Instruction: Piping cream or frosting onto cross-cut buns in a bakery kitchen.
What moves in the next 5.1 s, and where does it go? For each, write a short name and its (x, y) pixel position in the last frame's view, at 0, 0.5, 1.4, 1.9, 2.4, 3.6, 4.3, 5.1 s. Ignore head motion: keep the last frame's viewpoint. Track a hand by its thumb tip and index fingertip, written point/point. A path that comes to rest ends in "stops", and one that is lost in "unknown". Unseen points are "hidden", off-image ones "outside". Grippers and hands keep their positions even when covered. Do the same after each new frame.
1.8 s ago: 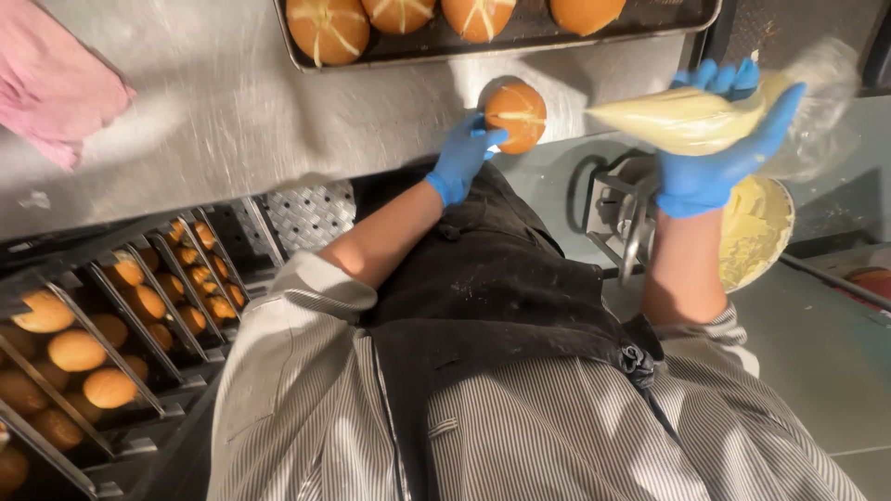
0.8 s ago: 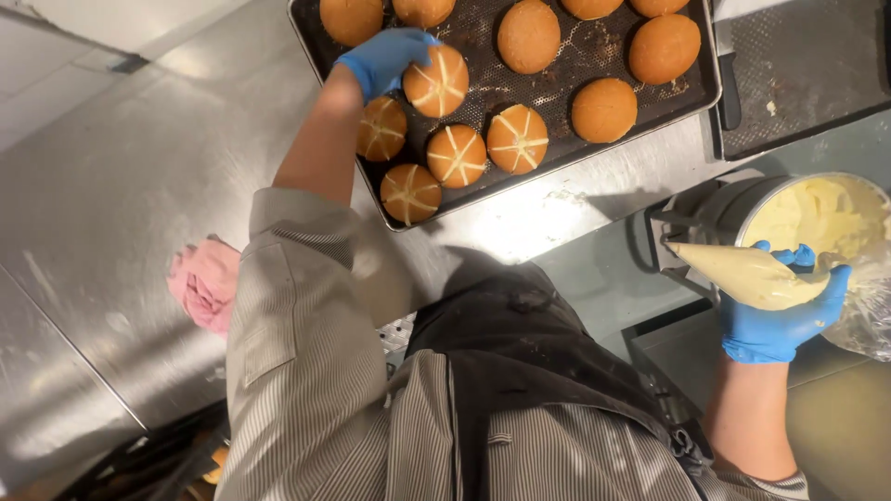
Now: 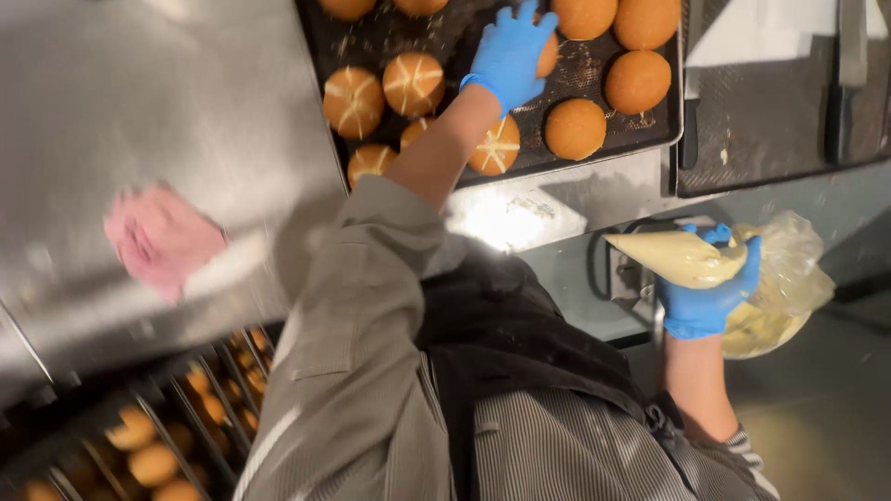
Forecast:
piping bag of cream: (699, 260) (657, 151) (673, 169) (630, 202) (566, 214) (572, 217) (569, 207) (618, 211)
round cross-cut bun: (540, 53) (485, 242) (500, 223) (505, 220) (506, 222) (516, 222) (517, 217) (524, 214)
left hand: (530, 79)/(549, 20) (501, 250)/(478, 213) (514, 246)/(497, 221) (510, 253)/(496, 227) (506, 259)/(493, 228) (487, 253)/(502, 225) (492, 249)/(509, 213) (509, 249)/(511, 216)
right hand: (749, 243)/(722, 239) (694, 105)/(674, 127) (708, 125)/(668, 136) (646, 175)/(625, 182) (566, 190)/(552, 197) (578, 193)/(558, 211) (570, 188)/(553, 204) (642, 182)/(619, 199)

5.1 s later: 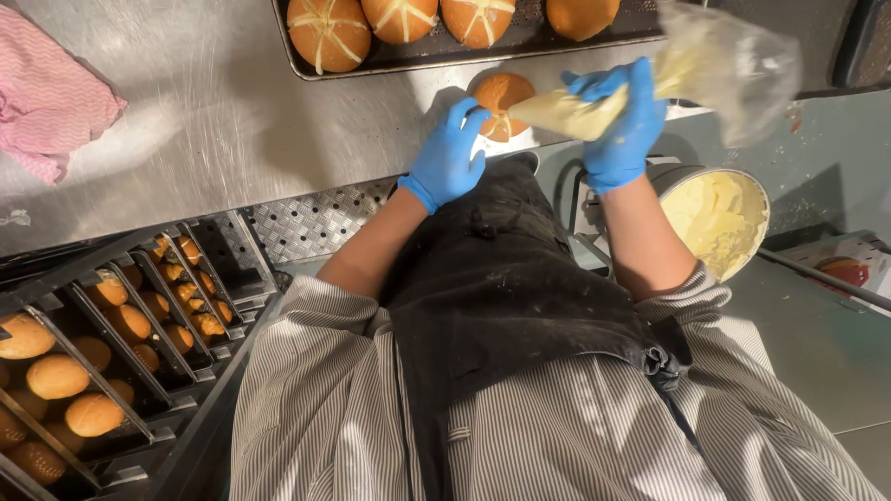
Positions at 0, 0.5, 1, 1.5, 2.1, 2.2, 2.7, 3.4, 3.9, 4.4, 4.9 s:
piping bag of cream: (613, 103) (562, 96) (568, 95) (605, 104) (571, 99) (571, 96) (644, 93) (605, 109) (578, 101) (639, 106) (593, 118)
left hand: (480, 151)/(487, 109) (474, 164)/(488, 124) (471, 134)/(496, 85) (483, 147)/(497, 108) (476, 171)/(492, 135) (471, 167)/(481, 136) (483, 133)/(508, 88) (484, 158)/(494, 114) (467, 161)/(481, 129) (472, 131)/(497, 102) (474, 157)/(486, 110)
right hand: (648, 64)/(617, 87) (572, 66)/(553, 84) (574, 56)/(560, 69) (618, 67)/(604, 78) (570, 81)/(552, 90) (565, 83)/(553, 78) (689, 41)/(658, 64) (602, 84)/(577, 107) (576, 73)/(552, 102) (685, 67)/(654, 85) (607, 90)/(577, 115)

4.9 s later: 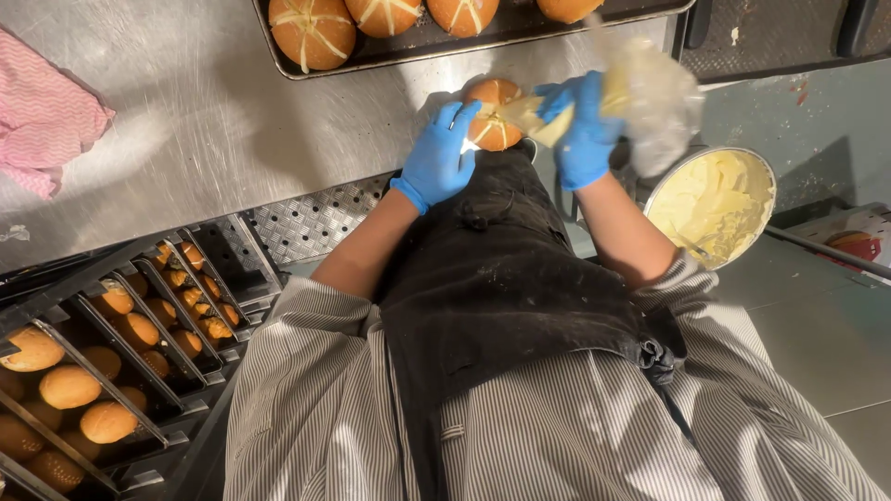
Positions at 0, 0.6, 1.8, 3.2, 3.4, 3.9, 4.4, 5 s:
piping bag of cream: (585, 106) (572, 98) (890, 4) (782, 50) (740, 87) (694, 95) (617, 74) (595, 72)
round cross-cut bun: (493, 114) (491, 110) outside outside hidden hidden hidden hidden
round cross-cut bun: (569, 7) (569, 7) (569, 7) (519, 96) (512, 92) (515, 86) stops
left hand: (467, 151)/(475, 103) (466, 140)/(457, 118) outside (505, 128)/(527, 89) (504, 144)/(511, 106) (515, 138)/(511, 95) (521, 148)/(516, 102) (508, 148)/(496, 119)
right hand: (597, 75)/(568, 103) (569, 67)/(540, 99) outside (847, 10)/(816, 9) (745, 61)/(779, 42) (744, 66)/(712, 71) (623, 46)/(604, 60) (564, 63)/(553, 51)

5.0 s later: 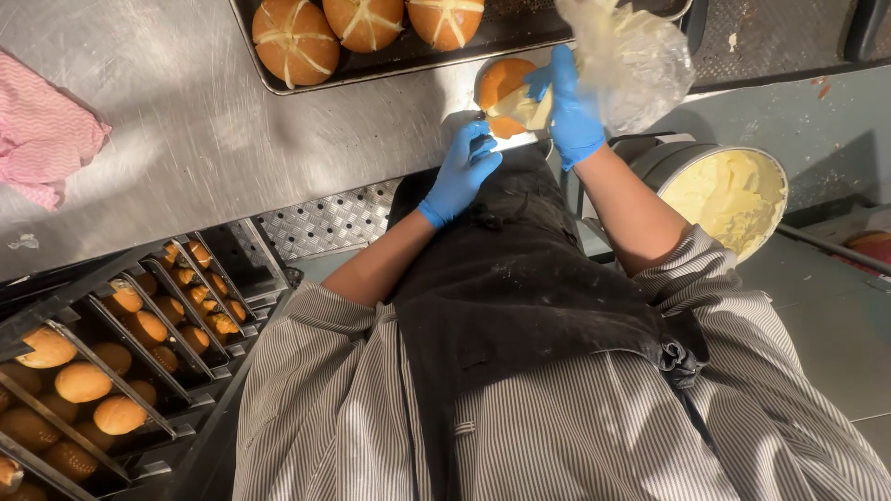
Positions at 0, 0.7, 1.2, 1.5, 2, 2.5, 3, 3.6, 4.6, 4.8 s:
piping bag of cream: (582, 84) (609, 82) (601, 90) (594, 86) (613, 77) (695, 69) (639, 99) (620, 92) (592, 82) (596, 82)
round cross-cut bun: (507, 96) (516, 96) (516, 99) (517, 97) (522, 97) (515, 119) (516, 125) (527, 111) stops
left hand: (496, 158)/(485, 128) (503, 134)/(504, 87) (500, 133)/(502, 92) (494, 149)/(500, 110) (489, 127)/(499, 85) (479, 140)/(502, 109) (479, 148)/(498, 121) (491, 129)/(507, 108) (497, 131)/(500, 108) (493, 130)/(494, 111)
right hand: (550, 74)/(539, 62) (608, 49)/(587, 72) (594, 60)/(566, 87) (550, 87)/(567, 52) (606, 51)/(601, 48) (744, 43)/(713, 28) (669, 65)/(638, 79) (630, 57)/(610, 77) (571, 68)/(547, 86) (574, 76)/(553, 83)

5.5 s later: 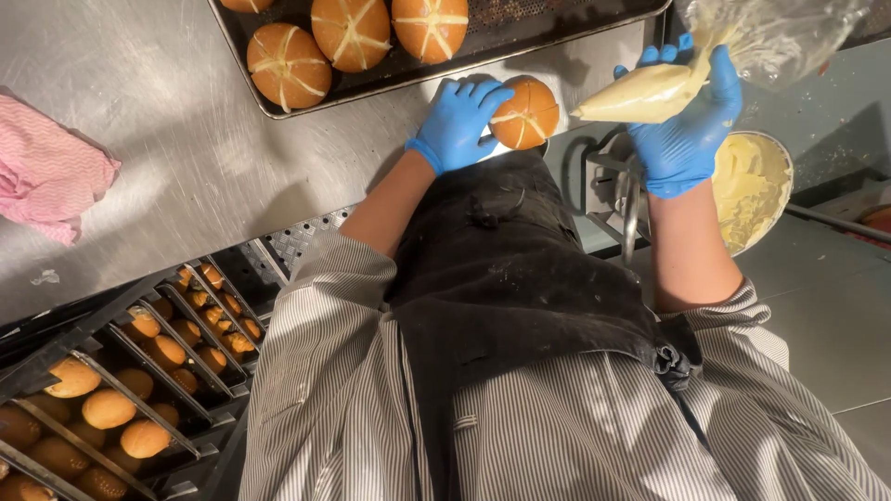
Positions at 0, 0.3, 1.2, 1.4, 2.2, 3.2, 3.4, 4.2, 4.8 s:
piping bag of cream: (671, 86) (683, 79) (608, 93) (594, 101) (622, 91) (589, 85) (580, 84) (667, 84) (603, 102)
round cross-cut bun: (523, 113) (518, 106) (518, 111) (515, 112) (522, 110) (506, 104) (506, 105) (512, 110) (502, 118)
left hand: (493, 141)/(509, 93) (498, 151)/(489, 114) (483, 137)/(498, 123) (483, 139)/(496, 125) (487, 122)/(510, 92) (489, 144)/(486, 106) (488, 142)/(484, 110) (471, 124)/(505, 96) (465, 147)/(484, 114)
right hand: (728, 52)/(689, 48) (740, 51)/(708, 32) (594, 71)/(570, 106) (573, 79)/(541, 118) (642, 52)/(621, 73) (566, 64)/(545, 94) (551, 66)/(526, 101) (711, 37)/(676, 59) (586, 87)/(560, 125)

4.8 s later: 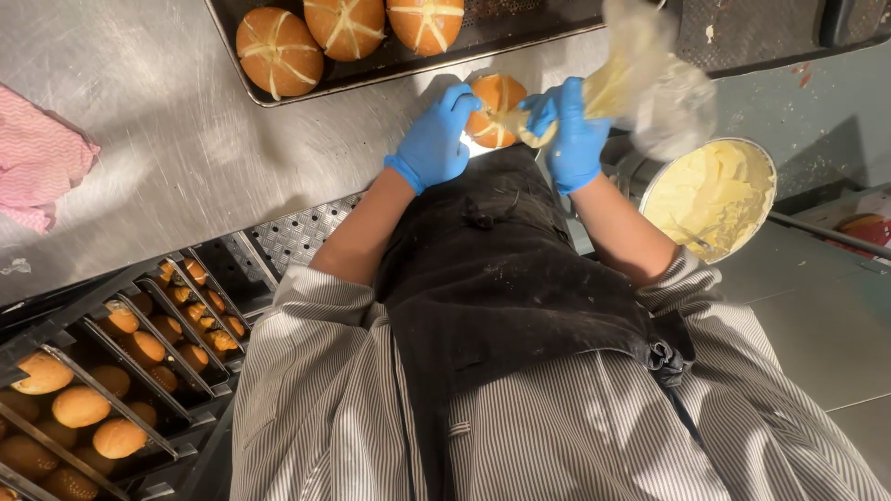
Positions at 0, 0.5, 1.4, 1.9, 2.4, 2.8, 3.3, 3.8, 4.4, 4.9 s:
piping bag of cream: (596, 97) (563, 92) (712, 75) (857, 13) outside outside (843, 37) (753, 100) (727, 126) (656, 86)
round cross-cut bun: (496, 111) (485, 107) (500, 98) (528, 44) outside stops
round cross-cut bun: hidden hidden outside outside outside outside (550, 102) (540, 97) (542, 103) (540, 107)
left hand: (458, 141)/(477, 108) (457, 145)/(464, 101) (489, 128)/(482, 108) (502, 75)/(492, 47) (505, 41)/(491, 36) outside (540, 136)/(563, 69) (513, 141)/(528, 101) (531, 147)/(530, 103) (531, 149)/(522, 104)
right hand: (579, 81)/(553, 120) (529, 79)/(511, 104) (766, 41)/(720, 58) outside outside outside outside/(855, 16) (815, 67)/(761, 61) (765, 101)/(728, 91) (683, 46)/(657, 69)

